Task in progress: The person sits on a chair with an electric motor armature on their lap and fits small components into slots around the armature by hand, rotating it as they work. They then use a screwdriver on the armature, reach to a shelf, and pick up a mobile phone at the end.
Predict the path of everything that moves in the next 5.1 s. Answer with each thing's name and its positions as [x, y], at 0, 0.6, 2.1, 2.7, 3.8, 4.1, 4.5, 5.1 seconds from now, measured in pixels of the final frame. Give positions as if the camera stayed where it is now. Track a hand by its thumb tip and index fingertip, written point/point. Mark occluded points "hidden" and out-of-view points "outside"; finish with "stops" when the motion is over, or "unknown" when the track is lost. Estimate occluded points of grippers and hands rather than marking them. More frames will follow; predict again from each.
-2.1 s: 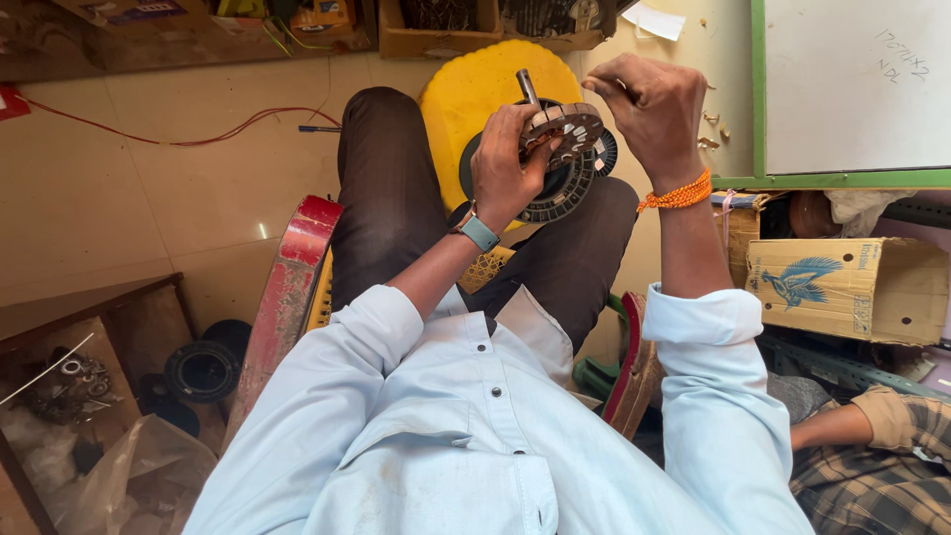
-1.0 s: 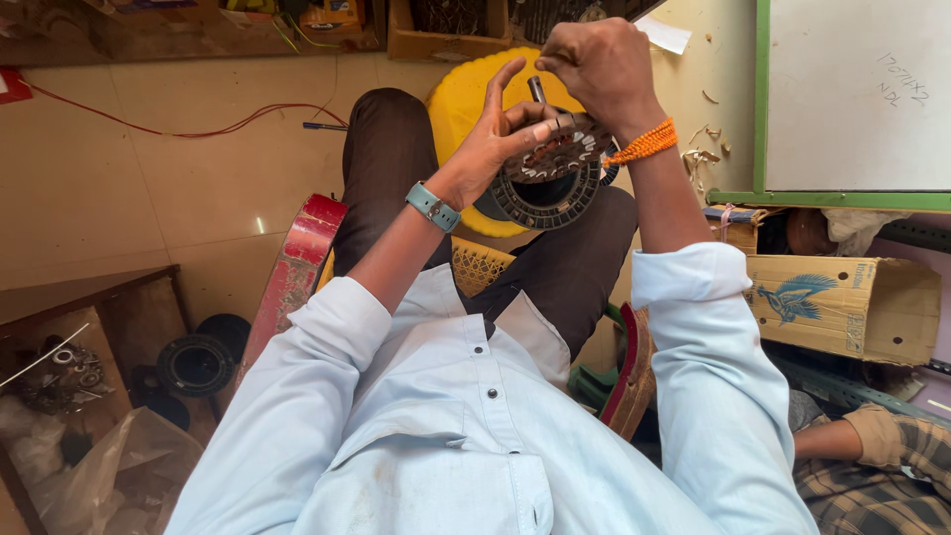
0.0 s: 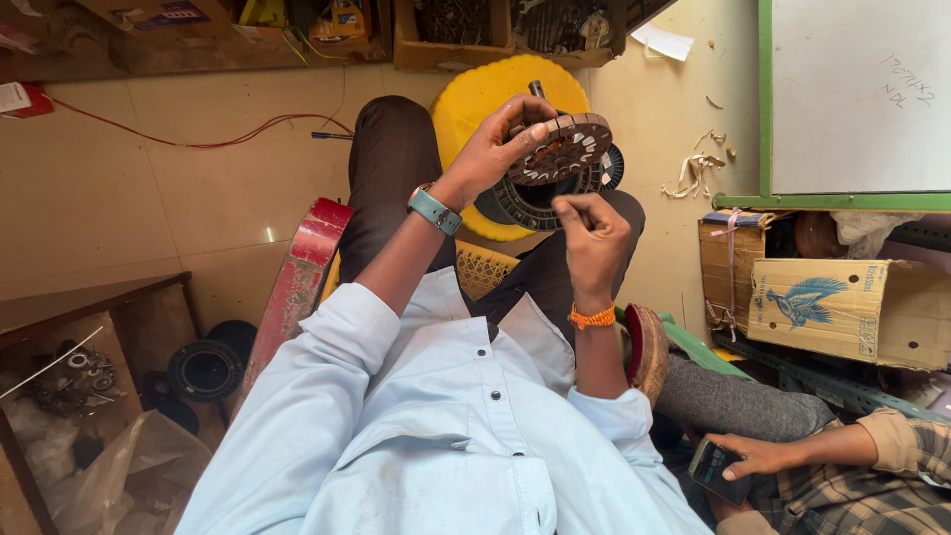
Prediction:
left hand: [544, 128]/[553, 118] [559, 150]/[542, 124] [562, 151]/[539, 127] [558, 147]/[540, 96] [560, 148]/[541, 119] [555, 147]/[541, 116] [554, 150]/[541, 118] [555, 134]/[524, 63]
right hand: [558, 200]/[559, 204] [625, 155]/[629, 159] [540, 62]/[546, 57] [568, 75]/[573, 78] [623, 178]/[625, 182] [603, 94]/[606, 95] [592, 77]/[598, 77] [536, 73]/[539, 67]

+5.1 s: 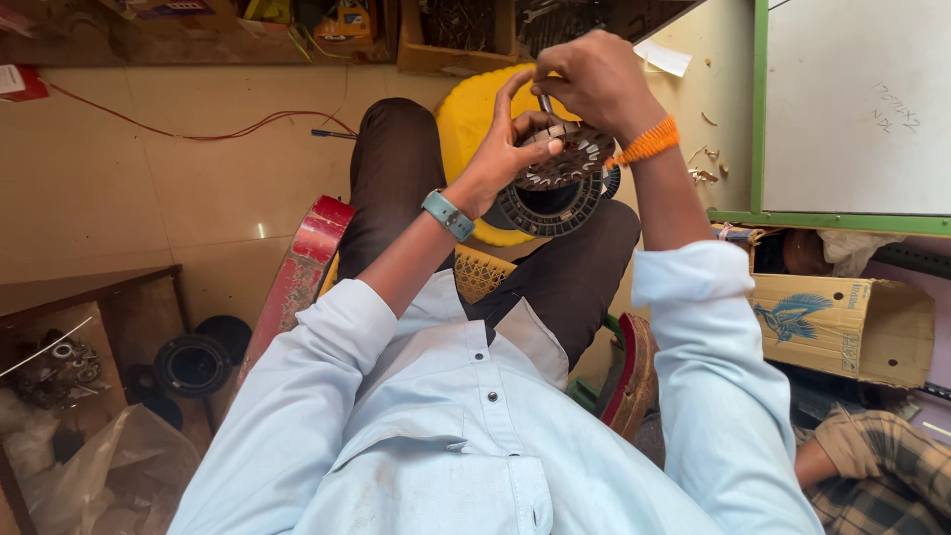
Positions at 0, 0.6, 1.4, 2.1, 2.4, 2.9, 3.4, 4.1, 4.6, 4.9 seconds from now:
left hand: [557, 145]/[529, 73] [556, 148]/[554, 115] [555, 143]/[559, 126] [558, 157]/[545, 131] [564, 157]/[547, 128] [567, 156]/[537, 121] [564, 156]/[546, 99] [555, 155]/[554, 126] [550, 144]/[550, 120] [559, 158]/[547, 118]
right hand: [541, 83]/[544, 78] [576, 150]/[575, 142] [574, 183]/[573, 178] [604, 136]/[607, 138] [594, 109]/[599, 111] [556, 99]/[554, 93] [571, 114]/[580, 111] [563, 162]/[565, 163] [563, 182]/[562, 177] [559, 219]/[557, 217]

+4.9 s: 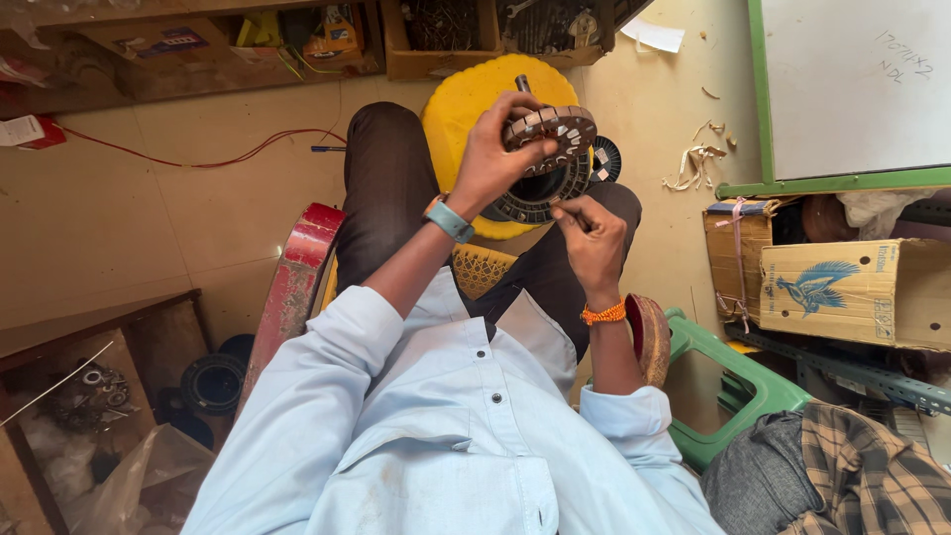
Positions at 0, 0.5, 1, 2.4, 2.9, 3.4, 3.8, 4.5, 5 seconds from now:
left hand: [550, 147]/[534, 108] [547, 136]/[527, 111] [552, 139]/[531, 114] [545, 131]/[531, 88] [547, 119]/[542, 108] [549, 132]/[529, 109] [555, 132]/[534, 110] [558, 138]/[533, 113] [563, 140]/[521, 87]
right hand: [558, 209]/[556, 207] [593, 95]/[592, 93] [572, 63]/[571, 63] [572, 83]/[569, 78] [560, 194]/[560, 196] [622, 127]/[625, 132] [586, 64]/[587, 67] [579, 43]/[582, 45] [529, 66]/[529, 59]

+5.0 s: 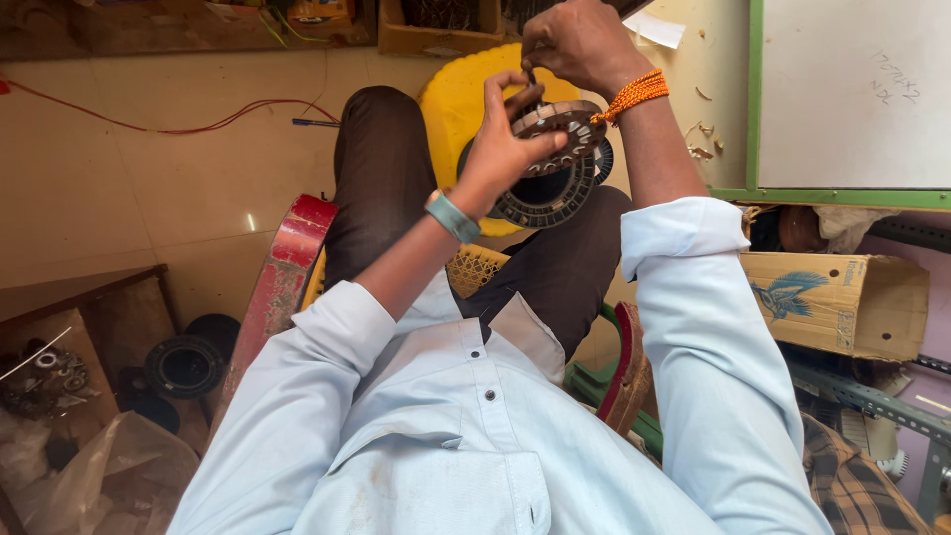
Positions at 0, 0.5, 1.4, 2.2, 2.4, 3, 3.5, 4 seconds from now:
slotted motor armature with shaft: [559, 135] [550, 133] [539, 126] [493, 145] [501, 143] [513, 145] [511, 141] [505, 153]
left hand: [564, 136]/[524, 77] [546, 128]/[528, 72] [541, 133]/[532, 92] [498, 147]/[499, 121] [503, 145]/[503, 117] [518, 146]/[509, 124] [517, 143]/[507, 115] [509, 156]/[496, 131]
right hand: [532, 54]/[532, 46] [583, 69]/[577, 70] [554, 249]/[556, 245] [616, 237]/[607, 239] [619, 234]/[611, 233] [621, 228]/[613, 224] [618, 226]/[611, 221] [637, 280]/[602, 220]

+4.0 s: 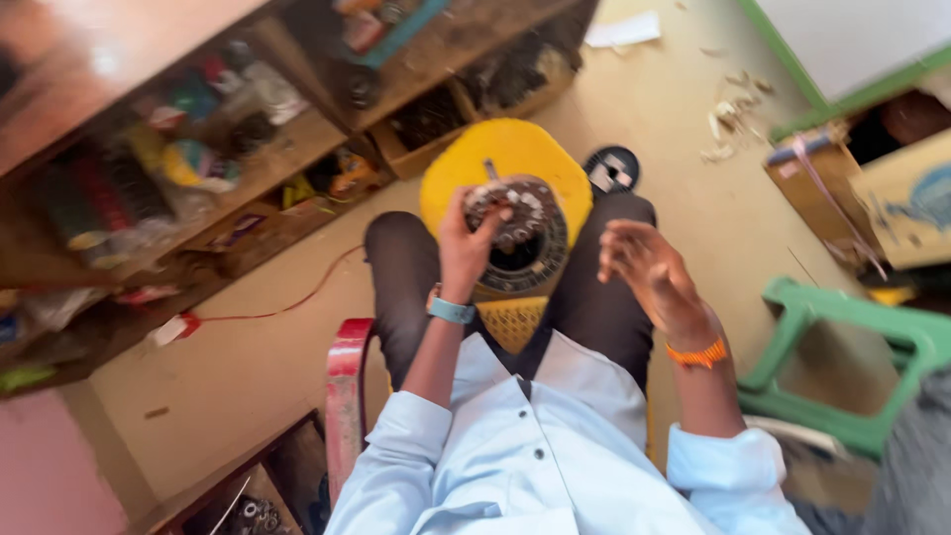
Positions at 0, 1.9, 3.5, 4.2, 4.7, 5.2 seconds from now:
left hand: [506, 212]/[486, 196] [520, 210]/[496, 193] [155, 277]/[72, 267] [169, 279]/[102, 271] [382, 272]/[379, 256] [489, 187]/[473, 151]
right hand: [666, 270]/[614, 226] [662, 119]/[628, 105] [802, 211]/[814, 120] [723, 30]/[716, 38] [659, 193]/[644, 184] [565, 167]/[556, 148]

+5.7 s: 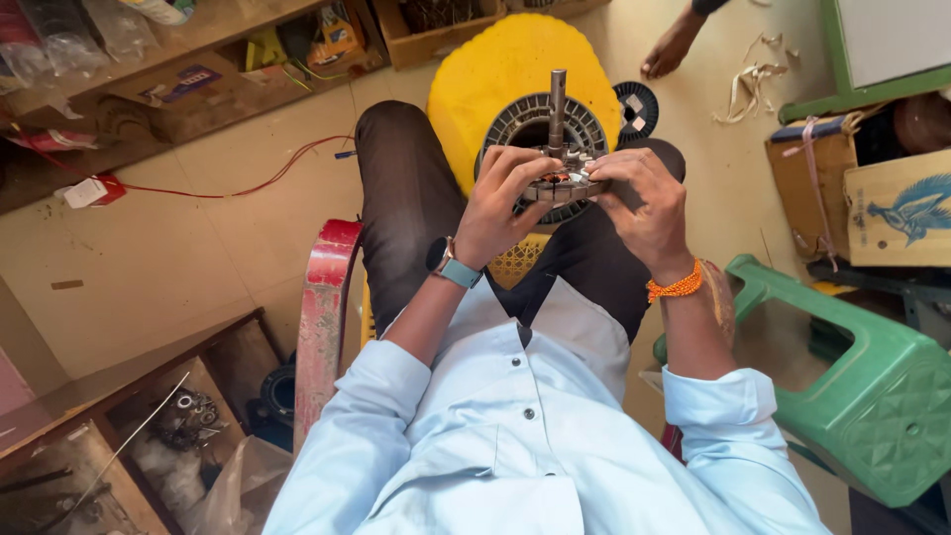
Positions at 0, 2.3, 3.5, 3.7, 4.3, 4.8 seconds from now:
slotted motor armature with shaft: [562, 178] [550, 159] [558, 161] [557, 159] [558, 161] [547, 156]
green-handled screwdriver: hidden hidden [660, 210] [661, 209] [633, 217] [634, 163]
left hand: [549, 205]/[553, 165] [594, 195]/[585, 170] [567, 212]/[580, 181] [568, 211]/[580, 173] [570, 210]/[585, 177] [581, 197]/[585, 157]
right hand: [592, 193]/[598, 175] outside [631, 211]/[696, 185] [627, 209]/[684, 186] [607, 211]/[642, 187] [606, 169]/[634, 127]

